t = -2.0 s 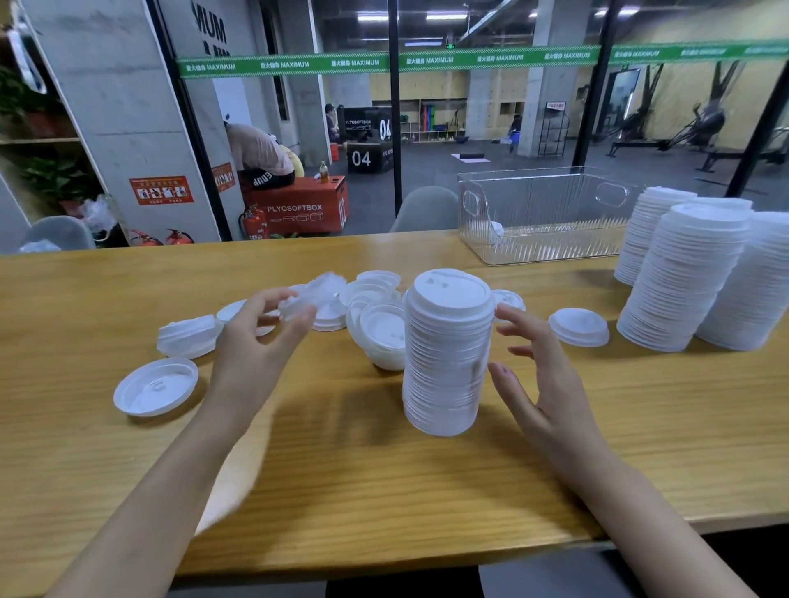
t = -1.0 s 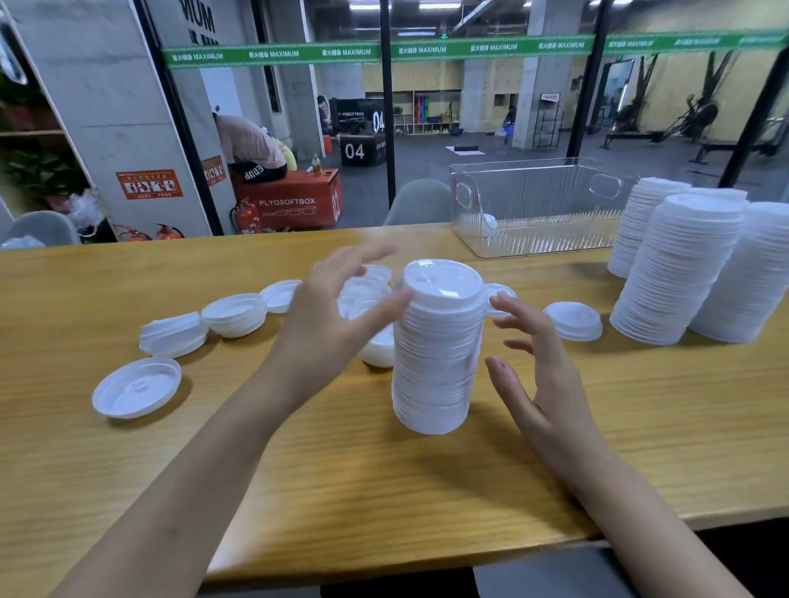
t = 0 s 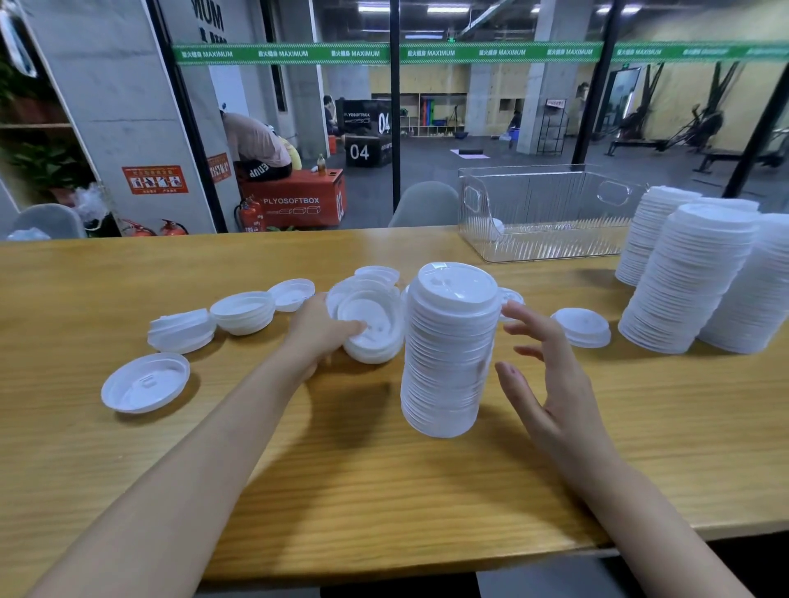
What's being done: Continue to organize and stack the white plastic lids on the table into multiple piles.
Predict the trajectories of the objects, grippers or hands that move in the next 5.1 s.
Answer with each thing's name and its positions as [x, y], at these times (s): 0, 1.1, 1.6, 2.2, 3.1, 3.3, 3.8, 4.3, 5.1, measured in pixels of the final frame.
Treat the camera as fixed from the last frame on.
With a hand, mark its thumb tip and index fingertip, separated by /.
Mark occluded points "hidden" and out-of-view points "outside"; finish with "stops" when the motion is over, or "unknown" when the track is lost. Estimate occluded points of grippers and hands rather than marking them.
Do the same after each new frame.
small pile of white lids: [369, 322] [356, 374] stops
few nested white lids: hidden [322, 325] [322, 322] [449, 265] [453, 280] [453, 280] [453, 280] [453, 280] hidden
few nested white lids: hidden [332, 340] [332, 340] [332, 340] [332, 340] [332, 340] [326, 338] [314, 297] [457, 270]
left hand: [363, 322]/[349, 306] [330, 336]/[320, 314] [325, 338]/[320, 313] [449, 289]/[443, 248] [382, 280]/[381, 249] [331, 320]/[318, 300] [329, 351]/[328, 329] [333, 315]/[317, 286] [455, 306]/[450, 261]

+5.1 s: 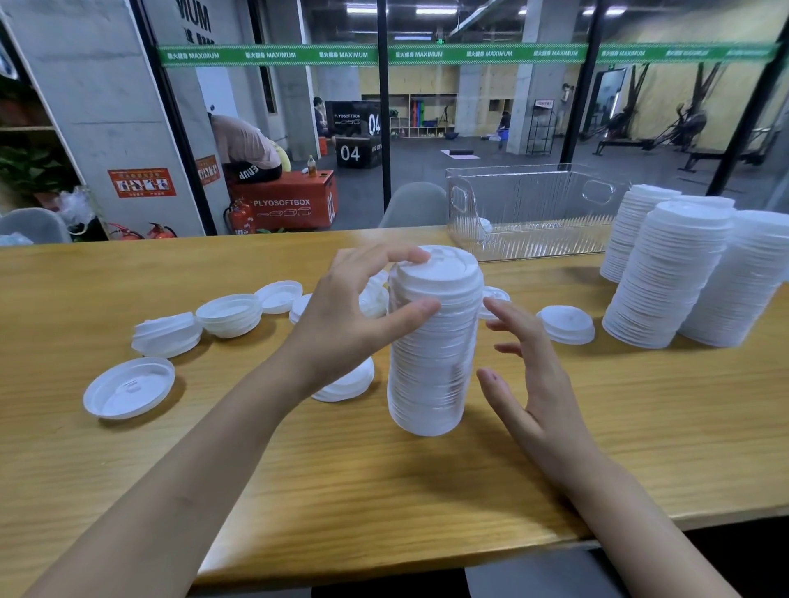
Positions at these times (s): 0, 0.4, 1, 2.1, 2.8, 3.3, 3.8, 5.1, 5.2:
tall stack of white lids: [433, 348] [433, 348] [433, 348] [575, 327] [626, 312] [573, 286] stops
few nested white lids: [438, 269] [439, 272] [436, 274] [588, 259] [648, 248] [589, 229] [599, 230] hidden hidden
white plastic lid: [566, 324] [566, 324] [566, 324] hidden [556, 320] [497, 329] [472, 330] stops
few nested white lids: hidden hidden hidden [416, 295] [416, 295] [416, 295] [416, 295] [415, 289] [396, 344]
left hand: [436, 304]/[431, 259] [439, 299]/[438, 253] [436, 306]/[426, 240] [572, 413]/[544, 304] [544, 339]/[553, 328] [485, 356]/[470, 349] [396, 375]/[391, 356] [350, 346]/[349, 314] [355, 363]/[354, 318]
right hand: [483, 361]/[488, 299] [482, 363]/[489, 300] [477, 364]/[485, 300] [554, 408]/[600, 322] [601, 384]/[678, 295] [555, 346]/[634, 271] [449, 355]/[465, 294] [412, 303]/[414, 279] [395, 359]/[394, 324]

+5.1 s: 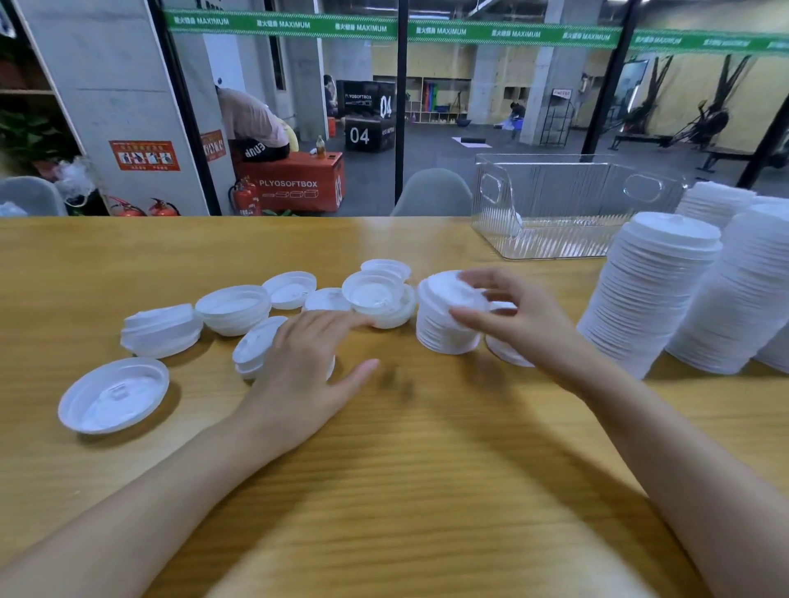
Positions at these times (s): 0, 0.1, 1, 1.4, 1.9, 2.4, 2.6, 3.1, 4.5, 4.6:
few nested white lids: [454, 293] [430, 358] [426, 425] [426, 425] [426, 425] [426, 425] [426, 425] hidden hidden hidden
short stack of white lids: [446, 325] [446, 325] [447, 321] [471, 337] [434, 384] [430, 400] [431, 404] [427, 415] [433, 419] [433, 420]
left hand: [378, 360]/[375, 320] [385, 382]/[383, 325] [388, 372]/[393, 334] [441, 411]/[420, 331] [418, 432]/[410, 346] [403, 440]/[410, 354] [411, 439]/[400, 337] [431, 454]/[407, 341] [414, 422]/[401, 337] [415, 424]/[405, 341]
right hand: [451, 310]/[453, 282] [430, 377]/[429, 334] [434, 348]/[441, 288] [466, 366]/[458, 304] [435, 429]/[415, 340] [434, 453]/[410, 348] [448, 423]/[435, 325] [469, 383]/[464, 334] [446, 427]/[431, 359] [449, 419]/[437, 351]

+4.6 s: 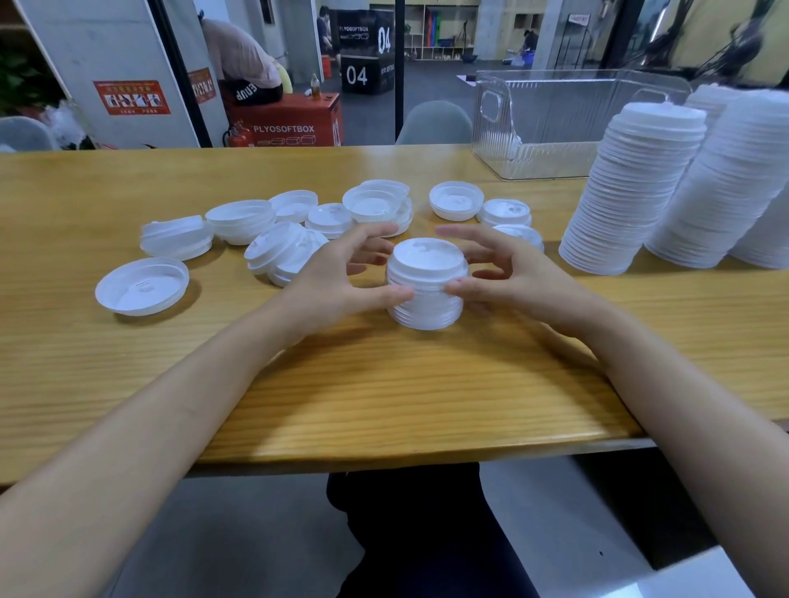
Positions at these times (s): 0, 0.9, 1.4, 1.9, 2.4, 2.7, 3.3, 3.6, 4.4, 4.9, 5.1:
white plastic lid: [519, 238] [519, 238] [519, 238] [503, 241] [487, 243] [444, 200] [416, 229] [418, 231] [419, 232] [419, 232] hidden
short stack of white lids: [427, 284] [418, 243] [415, 223] [414, 235] stops
white plastic lid: [505, 213] [505, 213] [505, 213] [505, 213] [505, 213] [505, 213] [505, 213] [505, 213] [500, 211] [468, 181] [425, 211]
left hand: [411, 295]/[403, 231] [414, 285]/[410, 220] [401, 260]/[408, 245] [392, 249]/[397, 227] [391, 246]/[399, 229] [378, 227]/[387, 204] [379, 228]/[398, 217] [385, 234]/[404, 229] [387, 234]/[398, 211] [386, 231]/[394, 208] [378, 224]/[384, 192]
right hand: [442, 293]/[432, 238] [426, 295]/[420, 220] [438, 253]/[425, 244] [496, 255]/[501, 226] [480, 258]/[490, 231] [453, 228]/[452, 203] [426, 263]/[420, 233] [430, 256]/[423, 225] [489, 218]/[503, 207] [469, 190]/[465, 180] [442, 234]/[431, 209]

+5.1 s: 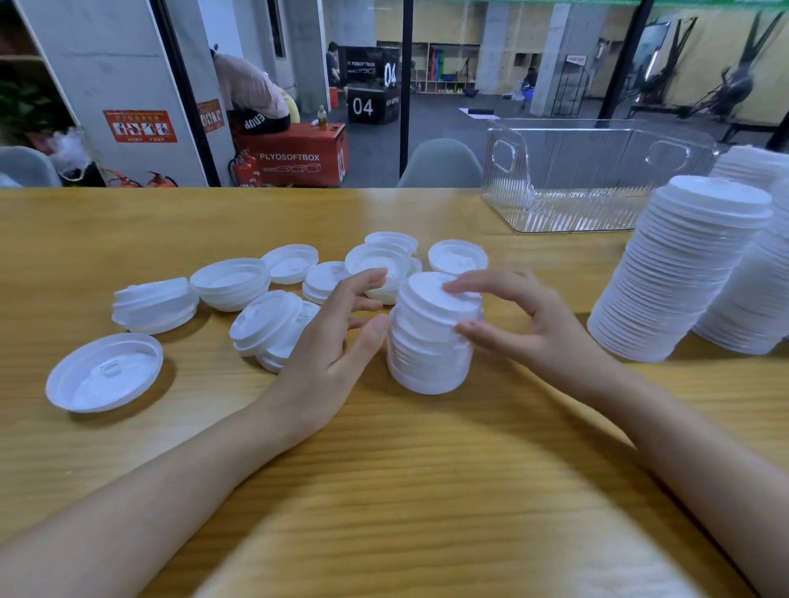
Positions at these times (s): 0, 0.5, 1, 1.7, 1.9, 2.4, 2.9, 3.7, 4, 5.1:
white plastic lid: [440, 300] [430, 318] [431, 319] [431, 319] [431, 319] [431, 319] [431, 319] hidden hidden hidden
white plastic lid: [457, 258] [457, 258] [457, 258] [474, 295] [484, 308] [482, 310] [453, 280] [435, 309] [439, 307] [467, 275]
left hand: [385, 317]/[392, 273] [388, 318]/[397, 283] [388, 320]/[410, 304] [392, 321]/[411, 304] [390, 321]/[412, 305] [390, 322]/[412, 305] [388, 321]/[395, 279] [411, 343]/[404, 288] [416, 346]/[403, 283] [428, 341]/[406, 264]
right hand: [460, 327]/[446, 292] [447, 352]/[433, 311] [472, 286]/[471, 266] [499, 272]/[504, 266] [522, 289]/[523, 278] [479, 335]/[480, 296] [474, 310]/[462, 271] [449, 347]/[441, 291] [449, 344]/[445, 291] [484, 292]/[475, 268]

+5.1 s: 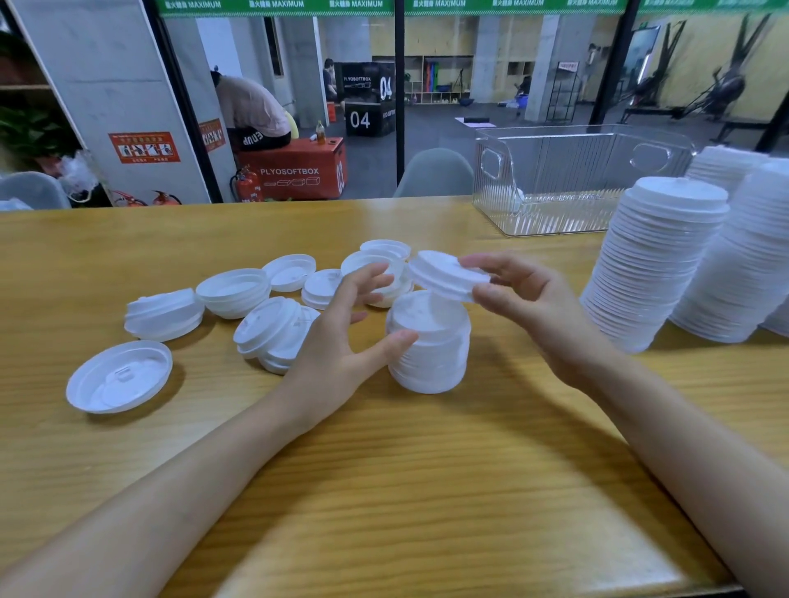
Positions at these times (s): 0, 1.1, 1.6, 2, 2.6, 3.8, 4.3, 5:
few nested white lids: [266, 325] [266, 325] [266, 325] [271, 326] [271, 323] [391, 319] stops
short stack of white lids: [429, 354] [429, 354] [400, 365] [391, 373] stops
white plastic lid: [449, 275] [427, 311] [401, 323] [389, 330] [389, 330] hidden hidden hidden
left hand: [415, 336]/[393, 267] [404, 333]/[406, 291] [365, 303]/[372, 273] [257, 306]/[253, 287] [268, 330]/[254, 308] [385, 344]/[397, 313] [360, 338]/[363, 284] [303, 365]/[288, 313]
right hand: [464, 290]/[457, 268] [436, 353]/[430, 284] [407, 406]/[400, 304] [429, 341]/[417, 296] [426, 360]/[415, 312] [442, 337]/[426, 315] stops

